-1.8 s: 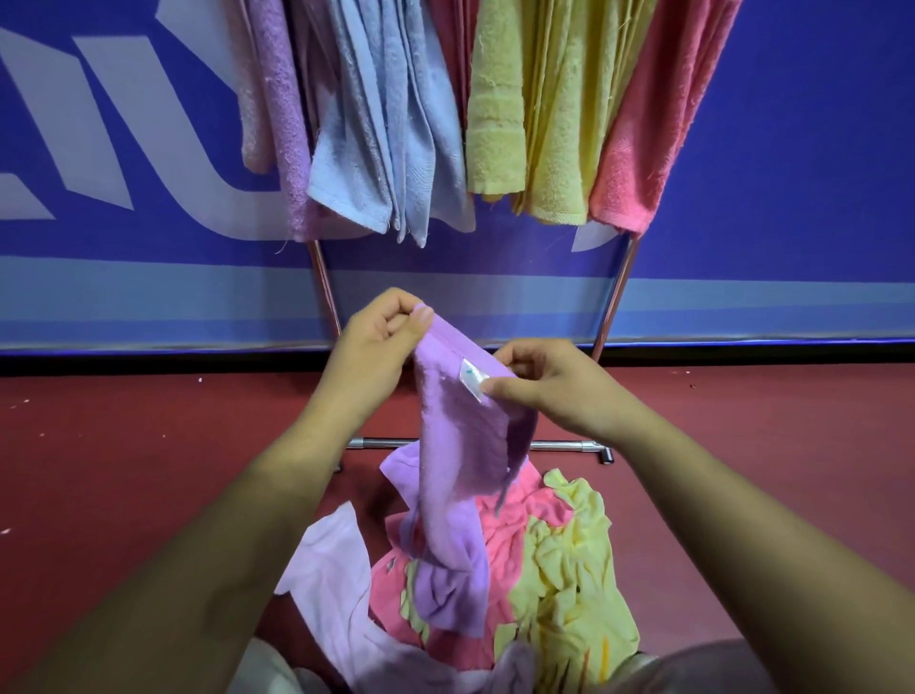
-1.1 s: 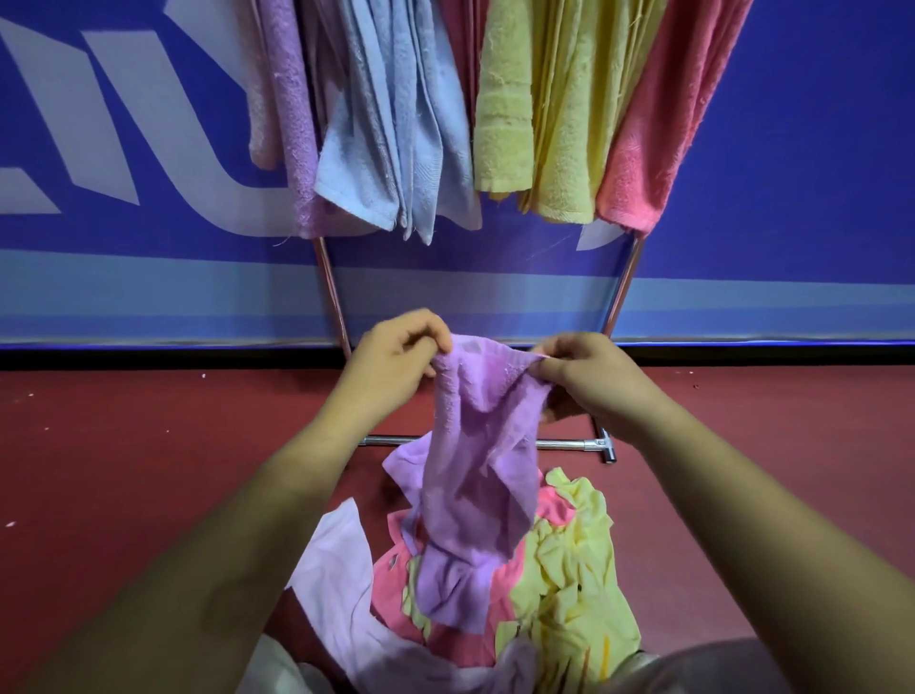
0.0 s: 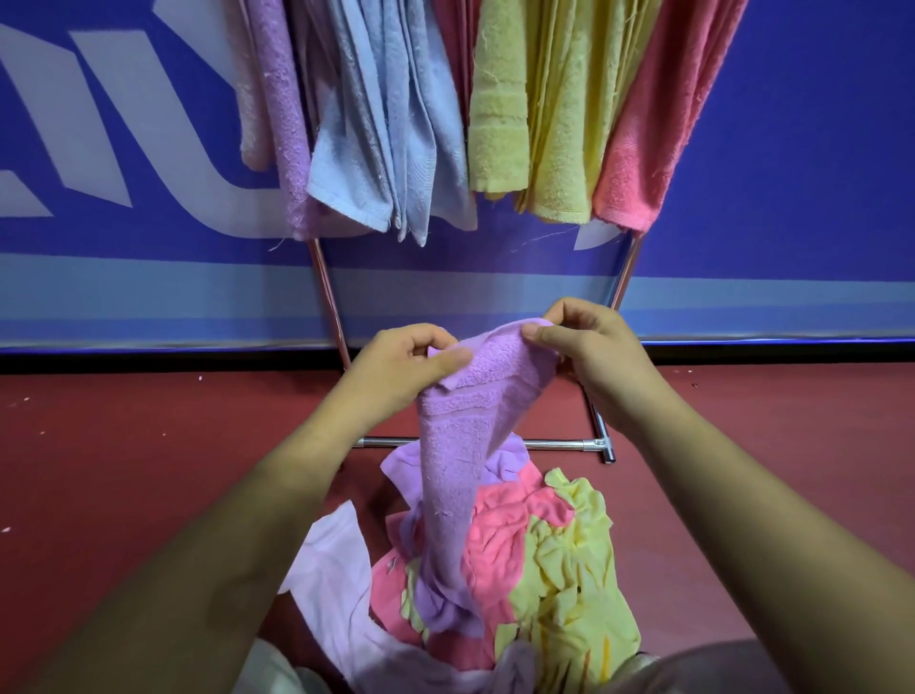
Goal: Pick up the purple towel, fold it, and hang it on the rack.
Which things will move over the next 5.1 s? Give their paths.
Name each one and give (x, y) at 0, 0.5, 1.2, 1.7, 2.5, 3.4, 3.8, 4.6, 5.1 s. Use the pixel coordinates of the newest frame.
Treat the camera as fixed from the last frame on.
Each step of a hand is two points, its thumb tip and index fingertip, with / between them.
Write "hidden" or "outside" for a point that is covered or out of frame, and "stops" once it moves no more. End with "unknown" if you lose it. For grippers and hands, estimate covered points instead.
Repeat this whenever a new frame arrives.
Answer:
purple towel: (460, 444) (465, 437) (441, 423) (499, 338) (552, 268) (577, 314) (567, 235) (493, 322) (515, 255)
left hand: (473, 358)/(462, 361) (450, 328)/(435, 349) (382, 314)/(395, 309) (378, 24)/(388, 14) outside outside outside outside outside
right hand: (520, 332)/(548, 341) (525, 334)/(544, 345) (530, 359)/(534, 369) (661, 51)/(671, 45) outside outside outside outside outside

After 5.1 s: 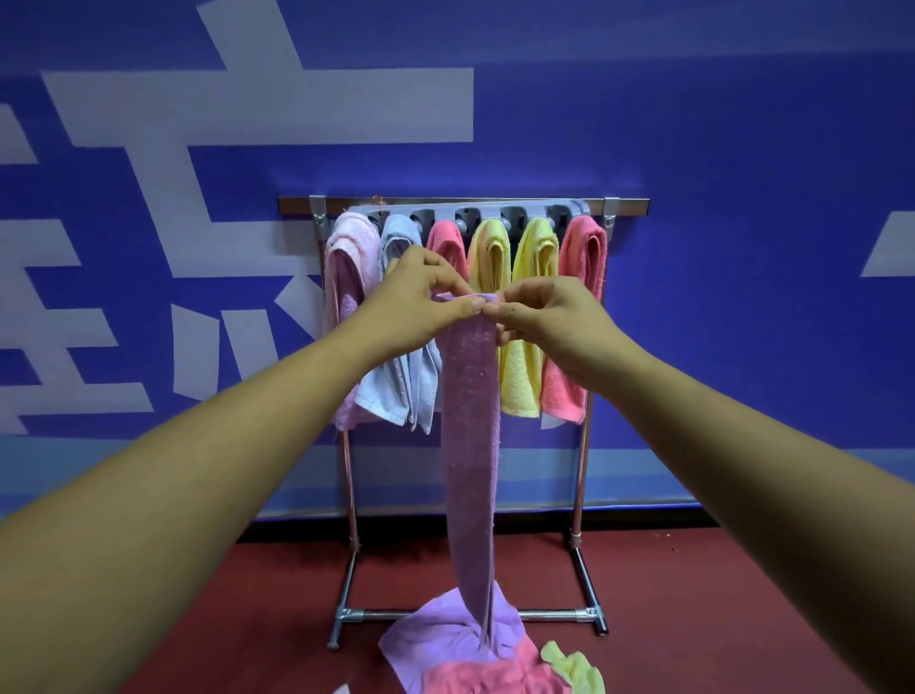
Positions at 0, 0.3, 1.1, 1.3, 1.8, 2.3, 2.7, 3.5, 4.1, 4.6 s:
purple towel: (470, 458) (477, 477) (468, 476) (463, 464) (447, 491) (481, 452) (416, 414) (449, 443) (437, 417) (460, 364)
left hand: (486, 297)/(475, 305) (469, 349)/(445, 354) (473, 321)/(438, 323) (473, 314)/(437, 319) (458, 335)/(439, 295) (480, 492)/(484, 477) (413, 392)/(420, 381) (453, 387)/(473, 377) (436, 352)/(471, 337) (446, 298)/(447, 301)
right hand: (486, 306)/(483, 317) (503, 332)/(507, 351) (497, 318)/(503, 324) (499, 317)/(508, 319) (472, 315)/(472, 312) (483, 269)/(485, 267) (560, 358)/(569, 355) (460, 368)/(475, 375) (501, 364)/(496, 365) (471, 286)/(475, 304)

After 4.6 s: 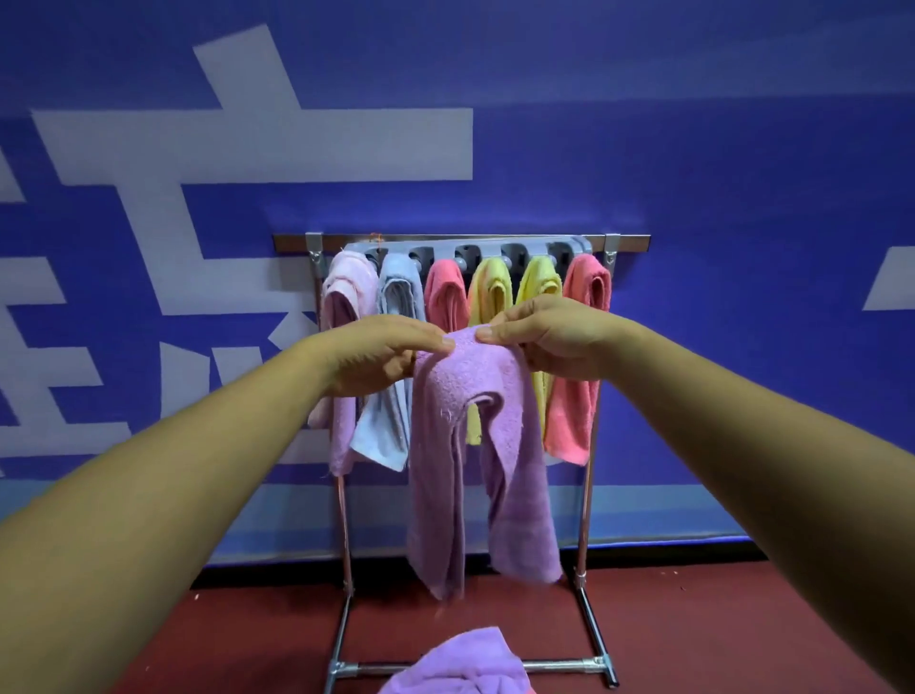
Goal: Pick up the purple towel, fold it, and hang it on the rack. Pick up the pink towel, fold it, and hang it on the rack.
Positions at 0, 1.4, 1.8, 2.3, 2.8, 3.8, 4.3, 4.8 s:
purple towel: (465, 422) (440, 348) (442, 352) (440, 355) (437, 358) (435, 349) (441, 397) (441, 397)
left hand: (450, 352)/(451, 356) (429, 260)/(433, 244) (449, 297)/(443, 262) (436, 324)/(435, 283) (451, 355)/(433, 327) (430, 411)/(427, 390) (429, 545)/(426, 534) (436, 692)/outside
right hand: (477, 341)/(480, 355) (461, 257)/(468, 256) (456, 302)/(452, 284) (457, 316)/(451, 297) (459, 348)/(456, 328) (467, 405)/(470, 380) (469, 536)/(477, 514) (494, 691)/(504, 674)

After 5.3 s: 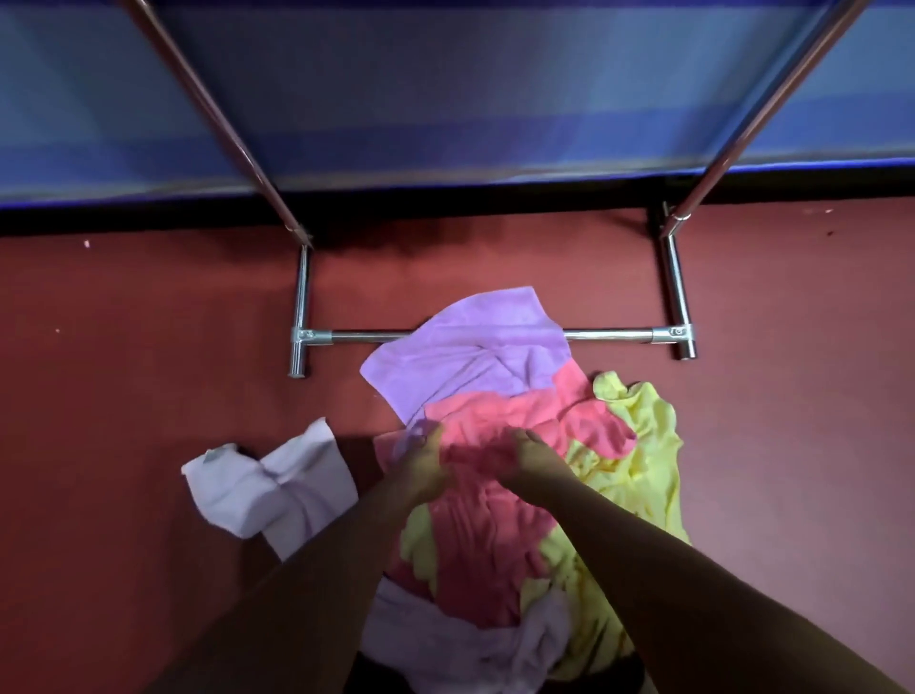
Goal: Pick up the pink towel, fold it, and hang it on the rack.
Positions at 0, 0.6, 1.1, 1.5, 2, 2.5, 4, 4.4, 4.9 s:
pink towel: (482, 508) (502, 540) hidden hidden hidden hidden hidden hidden hidden
left hand: (448, 457)/(443, 427) (464, 362)/(467, 368) unknown
right hand: (480, 463)/(498, 448) (527, 397)/(535, 401) unknown

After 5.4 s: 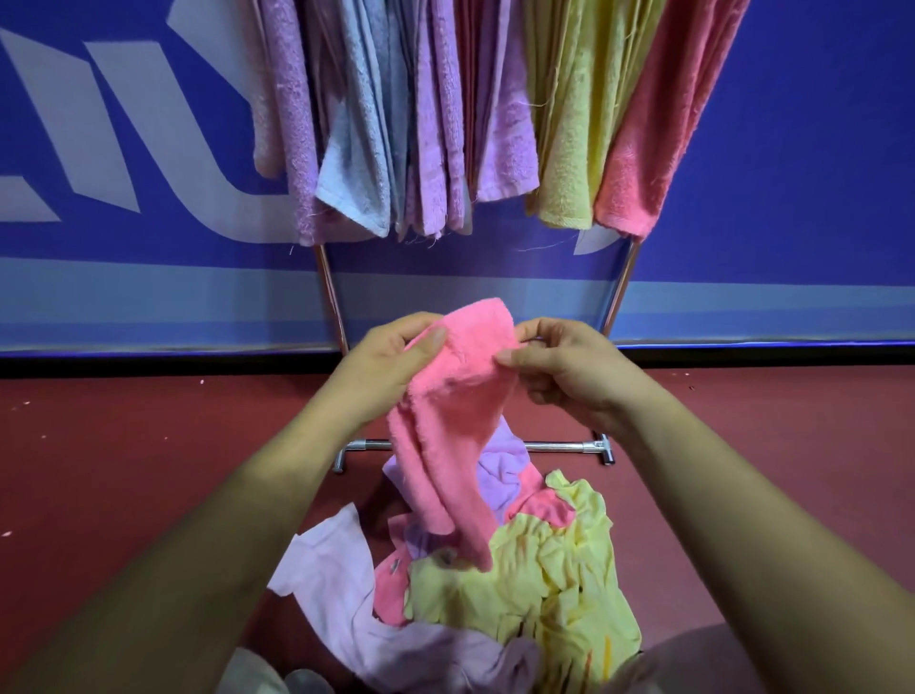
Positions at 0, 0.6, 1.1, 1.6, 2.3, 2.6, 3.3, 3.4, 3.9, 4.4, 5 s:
pink towel: (450, 415) (476, 424) (467, 420) (457, 447) (466, 425) (460, 431) (468, 413) (479, 401) (481, 351) (572, 137) (555, 210)
left hand: (448, 333)/(462, 338) (395, 448)/(390, 445) (435, 367)/(442, 338) (447, 376)/(438, 383) (407, 372)/(387, 381) (407, 373)/(393, 373) (399, 328)/(379, 316) (399, 293)/(368, 281) (384, 21)/(374, 21) outside outside
right hand: (496, 358)/(512, 348) (566, 305)/(564, 321) (542, 324)/(543, 334) (451, 400)/(458, 396) (521, 351)/(529, 357) (536, 337)/(536, 347) (577, 249)/(579, 260) (603, 210)/(600, 221) outside outside outside

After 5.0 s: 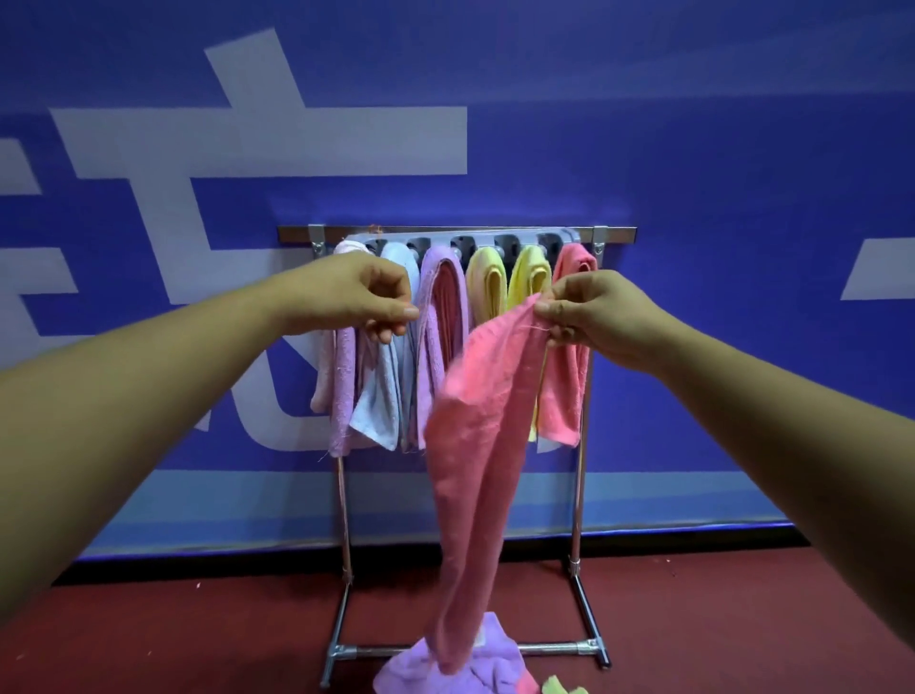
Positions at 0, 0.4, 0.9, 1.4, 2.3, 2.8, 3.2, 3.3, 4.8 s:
pink towel: (479, 458) (502, 484) (487, 475) (475, 488) (458, 481) (468, 483) (452, 496) stops
left hand: (419, 317)/(400, 320) (526, 348)/(514, 352) (441, 368)/(441, 370) (421, 348)/(396, 356) (390, 331)/(403, 324) (430, 385)/(463, 385) (445, 370)/(451, 377) (455, 361)/(460, 363) (441, 324)/(432, 339)
right hand: (536, 310)/(541, 316) (488, 303)/(501, 313) (539, 313)/(541, 322) (539, 320)/(547, 326) (523, 320)/(522, 309) (513, 322)/(514, 330) (492, 341)/(492, 343) (483, 344)/(483, 347) (476, 324)/(466, 327)

